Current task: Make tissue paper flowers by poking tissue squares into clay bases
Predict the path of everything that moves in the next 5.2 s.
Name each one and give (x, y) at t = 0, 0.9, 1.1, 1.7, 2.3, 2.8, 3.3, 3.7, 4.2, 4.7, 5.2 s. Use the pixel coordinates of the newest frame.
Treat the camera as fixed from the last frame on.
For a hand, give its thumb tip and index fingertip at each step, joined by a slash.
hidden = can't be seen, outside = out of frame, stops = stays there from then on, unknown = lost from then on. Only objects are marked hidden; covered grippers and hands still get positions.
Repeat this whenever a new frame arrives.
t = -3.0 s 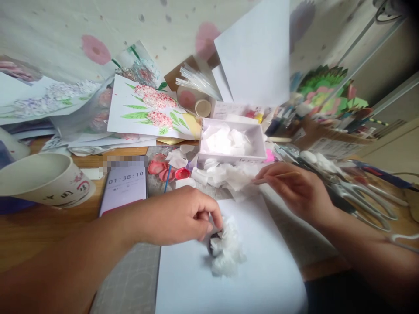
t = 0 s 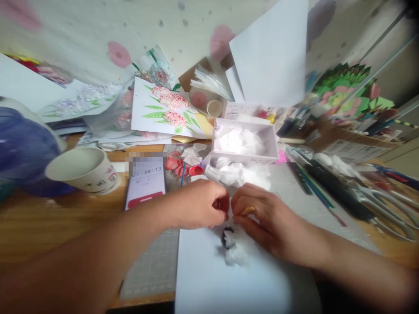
thin wooden stick: (244, 214) (286, 181) (285, 184) (284, 182) (267, 221) (250, 222) (294, 179) (274, 195) (279, 184) (297, 177) (283, 178)
white tissue square: hidden (256, 180) (255, 179) (253, 183) (236, 214) (233, 216) hidden hidden hidden hidden hidden
white tissue square: hidden hidden hidden hidden hidden hidden (257, 181) (257, 181) (253, 181) (254, 179) (253, 190)
left hand: (221, 217)/(222, 219) (222, 220)/(228, 226) (222, 218)/(228, 225) (224, 215)/(229, 224) (227, 224)/(224, 218) (223, 221)/(224, 224) (223, 233)/(232, 227) (226, 239)/(234, 234) (222, 233)/(232, 239) (224, 226)/(229, 227) (219, 231)/(226, 223)
right hand: (239, 216)/(241, 228) (278, 181)/(274, 183) (273, 187)/(270, 187) (274, 186)/(268, 184) (260, 227)/(253, 231) (245, 224)/(243, 232) (286, 182)/(287, 190) (265, 199)/(261, 199) (271, 189)/(266, 189) (284, 178)/(276, 178) (279, 179)/(273, 185)

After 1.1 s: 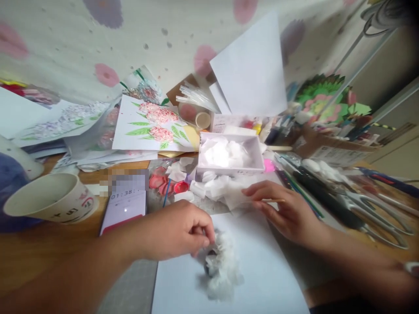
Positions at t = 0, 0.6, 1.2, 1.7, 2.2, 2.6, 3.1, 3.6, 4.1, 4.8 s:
thin wooden stick: (267, 201) (263, 200) (242, 250) (229, 249) (271, 198) (256, 214) (258, 204) (273, 197) (262, 197) (223, 278)
white tissue flower on dark clay base: (222, 266) (223, 266) (222, 275) (220, 275) (223, 268) (223, 268) (222, 268) (221, 269) (221, 268) (216, 289)
white tissue square: (238, 196) (233, 203) (216, 239) (214, 240) hidden hidden hidden hidden hidden hidden
white tissue square: hidden hidden hidden hidden (236, 201) (236, 201) (233, 201) (233, 200) (232, 210) (187, 269)
left hand: (204, 243)/(211, 250) (207, 239)/(213, 248) (209, 249)/(207, 242) (205, 246)/(207, 249) (205, 261)/(215, 252) (207, 268)/(218, 260) (203, 261)/(215, 267) (204, 253)/(211, 253) (200, 259)/(209, 248) (217, 243)/(211, 238)
right hand: (256, 204)/(252, 205) (254, 204)/(247, 203) (236, 257)/(227, 263) (224, 252)/(221, 261) (264, 201)/(265, 211) (248, 218)/(243, 219) (251, 208)/(245, 209) (262, 197)/(254, 197) (258, 197)/(252, 204) (218, 288)/(201, 292)

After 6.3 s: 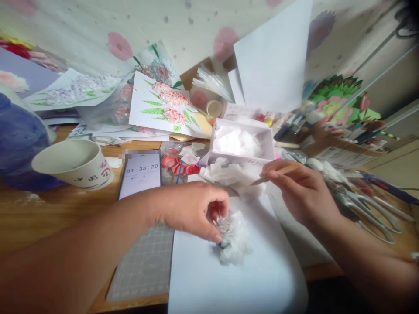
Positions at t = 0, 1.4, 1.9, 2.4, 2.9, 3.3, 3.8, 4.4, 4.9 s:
thin wooden stick: (274, 174) (280, 173) (253, 237) (232, 227) (230, 222) (282, 185) (266, 193) (262, 199) (275, 186)
white tissue flower on dark clay base: (234, 238) (232, 238) (227, 250) (225, 249) (228, 249) (234, 239) (231, 238) (233, 238) (230, 237)
white tissue square: (249, 183) (251, 185) (220, 229) (218, 229) hidden hidden hidden hidden hidden
white tissue square: hidden hidden hidden hidden hidden (252, 184) (243, 185) (241, 188) (243, 197)
left hand: (217, 240)/(222, 221) (223, 214)/(221, 212) (216, 233)/(220, 217) (216, 234)/(218, 229) (214, 236)/(215, 226) (218, 252)/(216, 225) (213, 227)/(216, 228) (222, 257)/(218, 224) (215, 227)/(217, 226)
right hand: (269, 177)/(270, 184) (279, 173)/(276, 179) (244, 245)/(236, 250) (223, 234)/(222, 241) (228, 227)/(229, 237) (271, 187)/(269, 191) (261, 196)/(257, 198) (255, 199)/(249, 199) (270, 185)/(262, 191)

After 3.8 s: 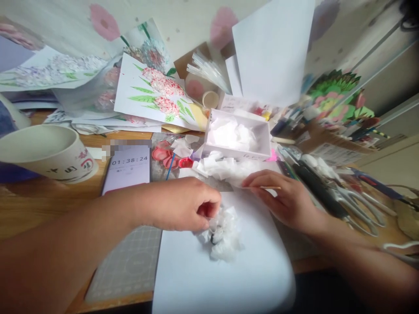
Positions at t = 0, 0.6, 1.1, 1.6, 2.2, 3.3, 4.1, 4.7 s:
thin wooden stick: (261, 188) (256, 193) (271, 180) (265, 186) (273, 184) (233, 237) (246, 207) (249, 200)
white tissue flower on dark clay base: (223, 233) (225, 233) (222, 232) (220, 232) (220, 232) (215, 248) (225, 238) (224, 234)
white tissue square: (237, 180) (235, 182) (236, 191) (225, 195) (227, 192) (207, 244) (223, 224) hidden
left hand: (205, 222)/(207, 223) (213, 253)/(210, 220) (206, 222)/(209, 221) (225, 204)/(225, 182) (224, 177)/(216, 184) (212, 237)/(212, 238) (207, 239)/(208, 230) (205, 228)/(203, 225)
right hand: (255, 190)/(251, 192) (249, 193)/(243, 194) (265, 179)/(257, 186) (256, 185)/(248, 196) (266, 186)/(262, 191) (223, 243)/(219, 250) (238, 208)/(238, 219) (242, 206)/(241, 210)

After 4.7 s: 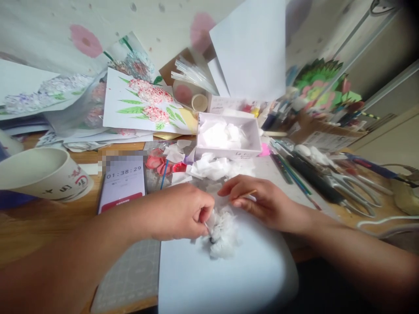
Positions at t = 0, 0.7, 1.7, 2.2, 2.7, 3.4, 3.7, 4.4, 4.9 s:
thin wooden stick: (241, 197) (235, 245) (233, 223) (231, 228) (219, 234) (236, 217) (230, 223) (232, 223) (234, 228)
white tissue flower on dark clay base: (221, 233) (215, 253) (221, 243) (218, 243) (214, 246) (222, 236) (222, 243) (218, 241) (218, 240)
white tissue square: (217, 194) (199, 239) (202, 239) (206, 224) (204, 235) (215, 227) hidden hidden hidden
left hand: (203, 230)/(200, 227) (203, 220)/(202, 218) (201, 231)/(202, 224) (201, 232)/(202, 226) (202, 233)/(207, 226) (208, 250)/(202, 228) (215, 254)/(205, 226) (208, 240)/(204, 228) (205, 237)/(202, 227)
right hand: (235, 204)/(233, 208) (229, 260)/(222, 266) (226, 227)/(222, 238) (224, 235)/(215, 241) (214, 239)/(210, 248) (228, 223)/(229, 237) (219, 233)/(219, 235) (222, 231)/(226, 239) (225, 235)/(225, 241)

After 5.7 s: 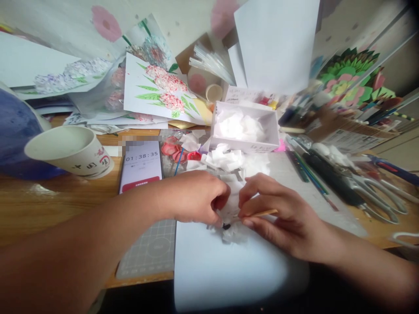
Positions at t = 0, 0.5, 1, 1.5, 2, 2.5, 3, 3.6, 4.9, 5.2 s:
thin wooden stick: (254, 215) (257, 211) (256, 212) (287, 171) (288, 158) (282, 164) (272, 166) (288, 159) (288, 201) (259, 219)
white tissue flower on dark clay base: (232, 227) (232, 223) (233, 223) (233, 221) (234, 219) (234, 218) (235, 218) (234, 218) (224, 220) (227, 224)
white tissue square: hidden hidden hidden (257, 168) (257, 168) (255, 169) (250, 170) (256, 166) (257, 227) (240, 230)
left hand: (219, 224)/(216, 213) (219, 225)/(218, 213) (219, 226)/(217, 213) (217, 224)/(214, 213) (222, 220)/(213, 211) (224, 218)/(216, 210) (225, 220)/(215, 211) (227, 220)/(217, 212) (234, 187)/(231, 190) (231, 195)/(229, 197)
right hand: (246, 222)/(243, 225) (248, 216)/(245, 219) (247, 217)/(243, 219) (279, 175)/(280, 181) (274, 159)/(274, 168) (271, 163)/(269, 171) (258, 163)/(258, 170) (275, 161)/(273, 168) (281, 200)/(286, 213) (246, 226)/(244, 232)

